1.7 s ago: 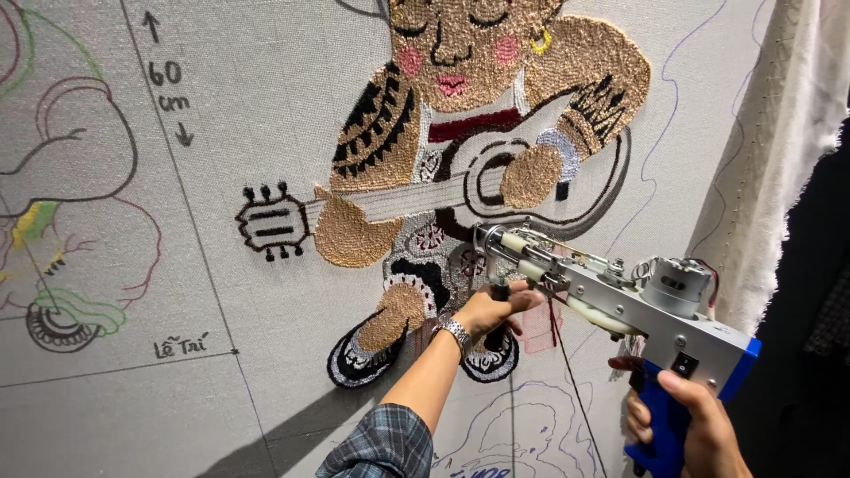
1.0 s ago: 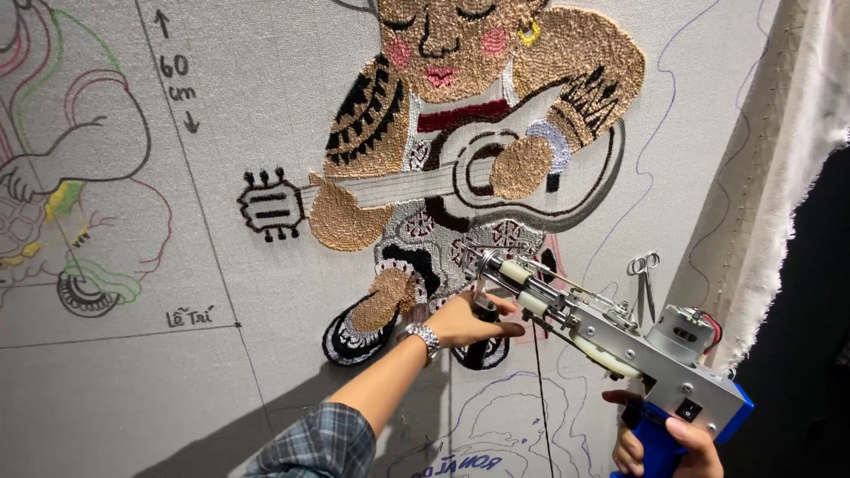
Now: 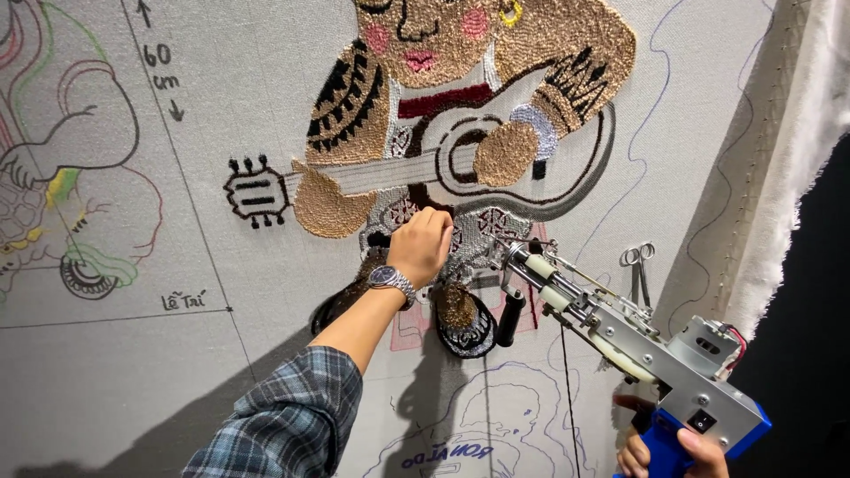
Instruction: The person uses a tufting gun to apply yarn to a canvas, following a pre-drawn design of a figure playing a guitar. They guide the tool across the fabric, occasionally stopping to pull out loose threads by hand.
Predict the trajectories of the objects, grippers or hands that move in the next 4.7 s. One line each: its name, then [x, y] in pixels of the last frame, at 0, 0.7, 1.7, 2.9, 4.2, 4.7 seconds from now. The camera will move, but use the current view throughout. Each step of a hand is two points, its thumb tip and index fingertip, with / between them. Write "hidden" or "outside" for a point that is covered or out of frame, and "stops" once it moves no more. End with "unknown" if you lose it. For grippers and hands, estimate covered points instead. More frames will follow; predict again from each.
left hand: [450, 230]/[445, 228] [452, 213]/[446, 200] [444, 203]/[441, 194] [452, 208]/[443, 201] [447, 231]/[450, 205] [437, 216]/[435, 192]

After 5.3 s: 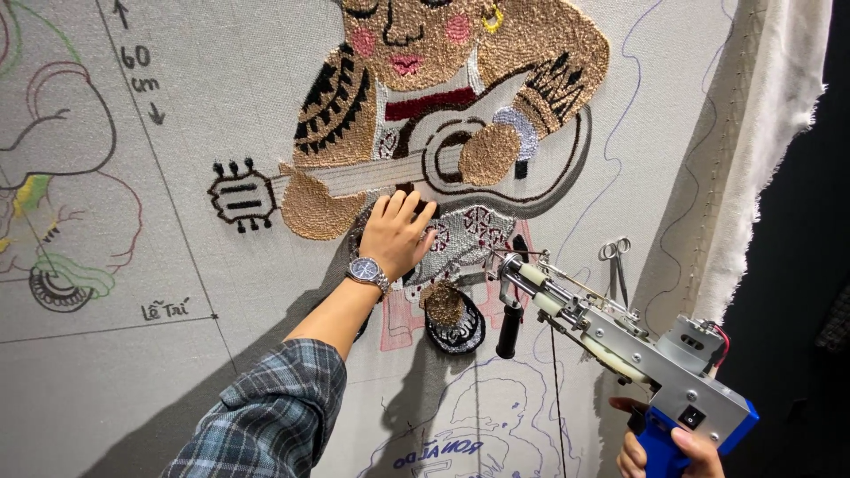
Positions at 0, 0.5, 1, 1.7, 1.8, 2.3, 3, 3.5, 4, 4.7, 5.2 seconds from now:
left hand: [433, 232]/[433, 202] [429, 215]/[428, 200] [428, 199]/[424, 201] [431, 208]/[429, 198] [431, 211]/[428, 200] [428, 200]/[425, 200] [428, 210]/[427, 201] [430, 195]/[426, 192] stops

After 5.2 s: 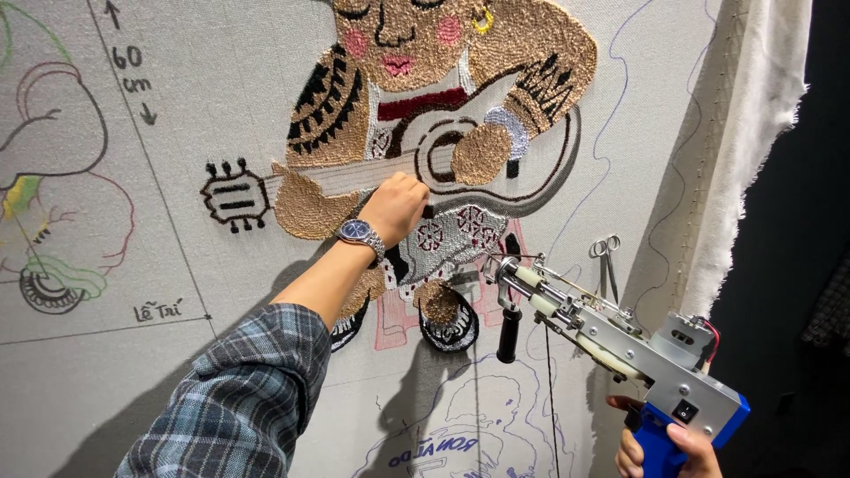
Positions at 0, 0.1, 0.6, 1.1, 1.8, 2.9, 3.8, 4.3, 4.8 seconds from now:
silver and blue tufting gun: [634, 355] [633, 355] [635, 356] [639, 354] [638, 353] [635, 356] [635, 359] [581, 399] [526, 441]
dark brown yarn strand: [551, 394] [551, 394] [551, 394] [551, 394] [551, 394] [551, 394] [551, 394] [551, 394] outside
left hand: [425, 201]/[419, 200] [425, 195]/[420, 195] [429, 205]/[424, 203] [422, 196]/[418, 197] [418, 203]/[419, 201] [421, 203]/[419, 198] [451, 336]/[415, 331] [467, 429]/[439, 383] [448, 467]/[445, 453]

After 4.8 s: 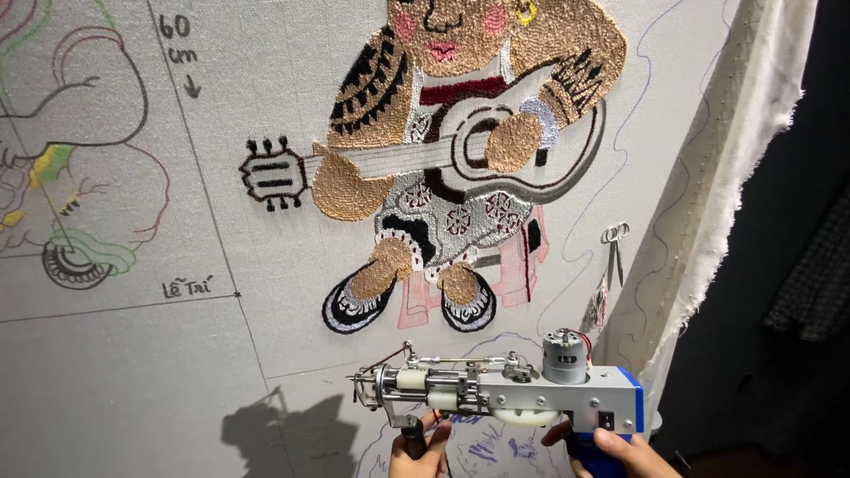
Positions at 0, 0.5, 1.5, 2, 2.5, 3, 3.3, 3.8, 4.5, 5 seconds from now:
silver and blue tufting gun: [525, 396] [530, 392] [656, 448] [636, 394] [402, 355] [437, 390] [462, 415] [481, 403] [571, 433] [592, 425]
dark brown yarn strand: [446, 454] outside outside outside outside outside outside outside outside outside
left hand: [450, 425]/[443, 415] [448, 432]/[452, 431] [544, 436]/[547, 434] [535, 429]/[547, 419] [342, 403]/[342, 415] [388, 426]/[379, 444] [403, 438]/[394, 452] [422, 432]/[412, 444] [464, 440]/[473, 449] [486, 433]/[470, 410]
right hand: [598, 430]/[563, 432] [591, 418]/[590, 440] outside outside outside [847, 328]/[802, 319] [764, 337]/[748, 341] outside/[633, 457] outside [653, 477]/[615, 471]

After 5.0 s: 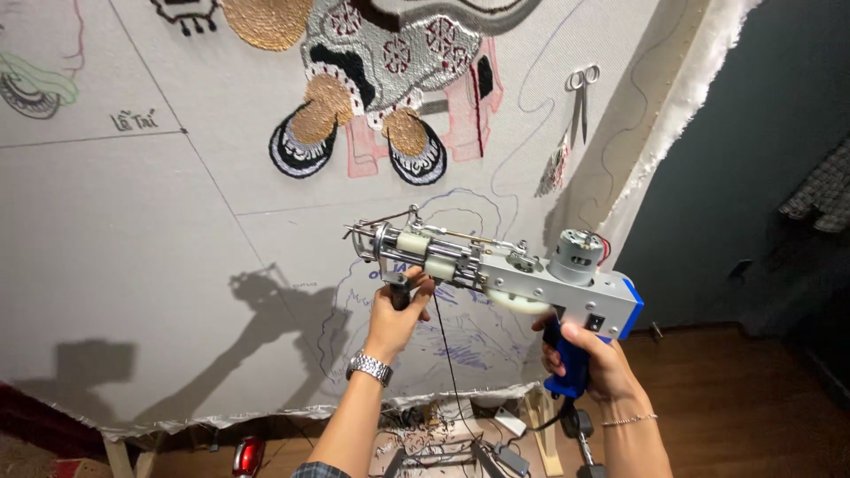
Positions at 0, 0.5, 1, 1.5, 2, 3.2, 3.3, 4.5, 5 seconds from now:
silver and blue tufting gun: [529, 288] [536, 288] [554, 287] [572, 278] [574, 276] [601, 127] [601, 123] [588, 94] [546, 103]
dark brown yarn strand: [448, 356] [441, 324] [441, 324] [441, 324] [441, 324] [471, 241] [473, 239] [485, 219] [474, 217]
left hand: [430, 288]/[423, 270] [405, 290]/[387, 267] [388, 347]/[467, 336] unknown
right hand: [566, 329]/[540, 328] [558, 331]/[544, 331] [561, 330]/[556, 332] [581, 323]/[584, 317] [580, 320]/[578, 315] [583, 178]/[586, 195] [585, 173]/[588, 190] [558, 134]/[568, 154] [514, 138]/[527, 162]

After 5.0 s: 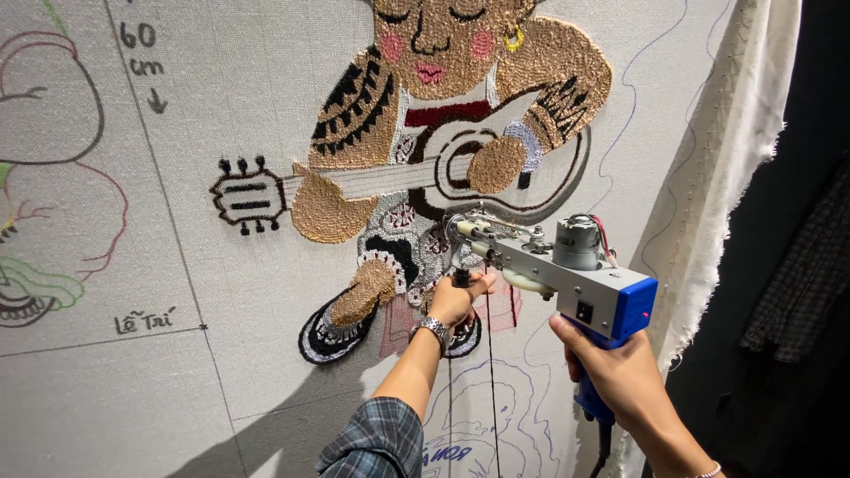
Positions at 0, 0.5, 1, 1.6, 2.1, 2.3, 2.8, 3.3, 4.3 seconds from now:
silver and blue tufting gun: [555, 274] [546, 280] [547, 278] [549, 274] [553, 271] [554, 270] [576, 277] [619, 285] [588, 276]
dark brown yarn strand: [493, 378] [488, 380] [488, 377] [496, 366] [498, 365] [492, 365] [528, 365] [516, 383] [501, 379]
left hand: [491, 279]/[484, 283] [481, 277]/[473, 279] [482, 275]/[474, 279] [484, 273]/[474, 276] [488, 270]/[478, 272] [489, 270]/[479, 272] [497, 279]/[495, 269] [521, 298]/[520, 302] [513, 292]/[510, 291]
right hand: [556, 322]/[567, 341] [538, 322]/[542, 329] [536, 319]/[545, 329] [536, 314]/[542, 330] [541, 311]/[545, 327] [543, 311]/[547, 328] [572, 321]/[566, 333] [630, 336]/[609, 338] [595, 322]/[591, 336]

